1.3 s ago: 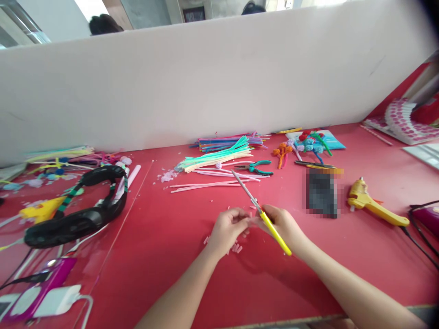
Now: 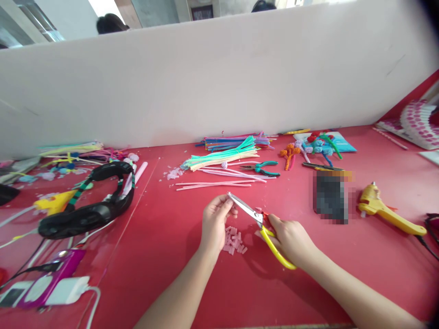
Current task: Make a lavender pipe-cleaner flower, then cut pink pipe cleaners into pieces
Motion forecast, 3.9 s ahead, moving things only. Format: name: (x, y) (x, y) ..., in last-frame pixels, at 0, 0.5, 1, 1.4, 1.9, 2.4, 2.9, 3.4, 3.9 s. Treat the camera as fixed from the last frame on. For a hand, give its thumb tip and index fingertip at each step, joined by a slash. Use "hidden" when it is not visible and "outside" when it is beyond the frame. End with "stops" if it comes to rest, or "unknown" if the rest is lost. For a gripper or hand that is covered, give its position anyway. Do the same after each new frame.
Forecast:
yellow and red handled scissors: (262, 225) (262, 220) (273, 208) (279, 207) (275, 209) (266, 221) stops
short pink pipe-cleaner piece: (230, 196) (230, 196) (257, 217) (261, 219) (263, 225) (236, 201) (232, 197) stops
left hand: (232, 201)/(233, 200) (233, 201)/(234, 200) (260, 221)/(260, 224) (261, 220)/(262, 228) (266, 227)/(263, 229) (239, 205)/(239, 205) (235, 202)/(235, 203) stops
right hand: (262, 230)/(272, 231) (261, 226)/(272, 228) (263, 219)/(268, 221) (267, 216)/(269, 225) (266, 221)/(269, 226) (264, 229)/(273, 226) (263, 230)/(273, 229) stops

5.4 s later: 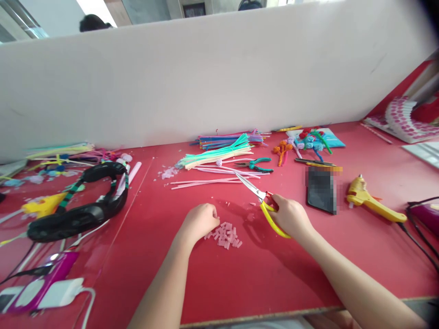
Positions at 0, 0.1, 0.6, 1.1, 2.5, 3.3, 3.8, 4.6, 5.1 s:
yellow and red handled scissors: (264, 199) (264, 200) (262, 207) (262, 207) (256, 217) (257, 214) (267, 202) (257, 216) (257, 218)
short pink pipe-cleaner piece: hidden hidden (247, 218) (253, 218) (223, 192) (225, 193) (255, 216) (225, 193) (223, 192)
left hand: (216, 220)/(215, 223) (220, 218)/(220, 221) (246, 218)/(244, 222) (255, 219)/(254, 223) (226, 197)/(227, 197) (229, 198)/(230, 200) (254, 217)/(253, 224) (227, 198)/(227, 197) (225, 198)/(225, 196)
right hand: (269, 207)/(272, 208) (268, 209)/(271, 210) (258, 219)/(261, 223) (256, 218)/(260, 222) (256, 223)/(265, 223) (255, 220)/(265, 224) (257, 214)/(262, 221) (256, 223)/(264, 220) (256, 225)/(266, 224)

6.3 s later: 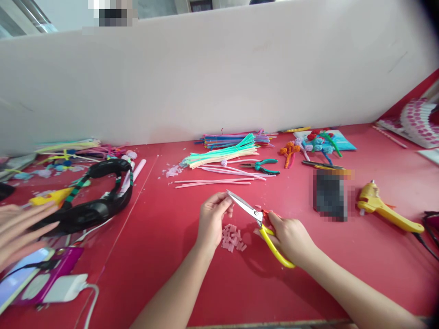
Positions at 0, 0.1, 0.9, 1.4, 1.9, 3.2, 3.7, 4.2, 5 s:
yellow and red handled scissors: (262, 222) (262, 222) (277, 206) (267, 212) (261, 220) (261, 220) (271, 210) (275, 208) (262, 221)
short pink pipe-cleaner piece: (228, 193) (228, 193) (260, 217) (253, 211) (229, 194) (228, 193) (248, 205) (260, 220) (228, 194)
left hand: (232, 200)/(231, 198) (232, 200)/(231, 198) (260, 219)/(261, 227) (254, 214)/(252, 216) (231, 200)/(232, 199) (230, 199)/(231, 199) (247, 207)/(249, 211) (262, 222)/(261, 225) (230, 200)/(229, 198)
right hand: (262, 228)/(271, 229) (262, 228)/(271, 228) (264, 217)/(266, 223) (261, 221)/(270, 224) (260, 228)/(269, 225) (260, 227)/(271, 228) (260, 216)/(264, 221) (262, 217)/(266, 224) (261, 228)/(269, 227)

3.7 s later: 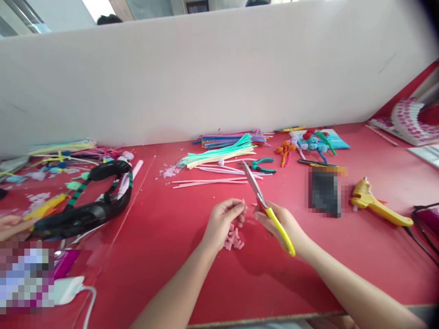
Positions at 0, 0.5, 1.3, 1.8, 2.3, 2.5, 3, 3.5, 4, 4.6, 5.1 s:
yellow and red handled scissors: (267, 207) (271, 206) (258, 219) (258, 220) (258, 220) (259, 219) (266, 208) (277, 197) (271, 199) (270, 202) (267, 204)
short pink pipe-cleaner piece: (244, 203) (257, 218) (225, 193) (224, 192) (224, 192) (224, 192) (241, 201) hidden hidden hidden hidden
left hand: (243, 205)/(246, 209) (258, 220)/(257, 223) (226, 199)/(226, 197) (227, 198)/(227, 197) (226, 198)/(226, 197) (226, 198)/(226, 197) (241, 205)/(243, 208) (241, 207)/(243, 213) (239, 209)/(228, 191) (215, 196)/(213, 198) (222, 224)/(224, 226)
right hand: (256, 214)/(261, 219) (259, 215)/(262, 221) (258, 226)/(266, 224) (258, 226)/(267, 226) (259, 226)/(267, 227) (258, 226)/(268, 227) (259, 215)/(265, 220) (271, 206)/(274, 212) (276, 207)/(280, 208) (274, 210)/(279, 211) (272, 211)/(277, 212)

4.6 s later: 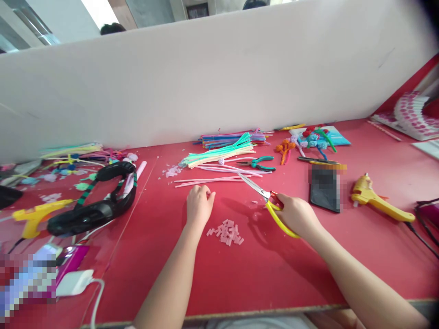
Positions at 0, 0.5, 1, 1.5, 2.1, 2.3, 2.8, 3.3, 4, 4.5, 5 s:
yellow and red handled scissors: (269, 199) (267, 201) (263, 207) (262, 209) (259, 214) (258, 215) (257, 217) (258, 217) (258, 216) (266, 203) (266, 203)
short pink pipe-cleaner piece: hidden hidden (251, 217) (252, 212) (225, 191) (224, 190) (224, 190) (224, 190) (224, 189) (247, 204) (254, 215)
left hand: (215, 194)/(213, 196) (222, 220)/(224, 223) (251, 217)/(249, 219) (251, 210)/(249, 215) (228, 194)/(230, 198) (228, 194)/(229, 198) (226, 194)/(228, 196) (226, 194)/(228, 196) (226, 194)/(228, 195) (248, 205)/(248, 210) (257, 217)/(255, 220)
right hand: (273, 207)/(278, 208) (271, 208)/(276, 208) (256, 218)/(261, 223) (260, 216)/(267, 218) (257, 221)/(266, 219) (257, 222)/(266, 220) (256, 224)/(265, 221) (257, 223)/(265, 222) (256, 223)/(265, 222) (256, 209)/(259, 215) (260, 214)/(265, 218)

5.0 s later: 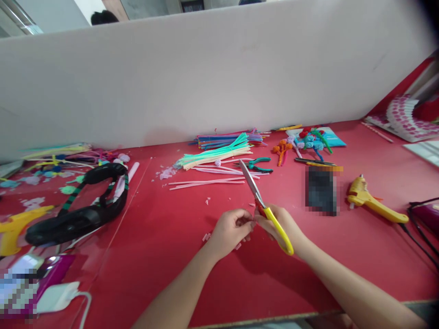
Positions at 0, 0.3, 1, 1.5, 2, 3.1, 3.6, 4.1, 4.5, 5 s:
yellow and red handled scissors: (265, 207) (264, 208) (256, 219) (255, 220) (256, 219) (261, 210) (255, 218) (256, 219) (256, 219) (257, 215)
short pink pipe-cleaner piece: (252, 219) (253, 219) (222, 195) (222, 195) (221, 194) (251, 218) (223, 196) (222, 195) (222, 194) (225, 195)
left hand: (255, 222)/(254, 225) (255, 223)/(254, 225) (226, 199)/(226, 200) (225, 198)/(226, 200) (225, 198)/(226, 199) (254, 220)/(253, 223) (227, 199)/(228, 202) stops
right hand: (258, 218)/(263, 223) (258, 218)/(263, 221) (254, 225)/(263, 222) (254, 227)/(264, 225) (254, 225)/(265, 224) (255, 219)/(260, 222) (253, 225)/(263, 223) (254, 225)/(263, 223) (254, 225)/(264, 224) (255, 221)/(264, 222)

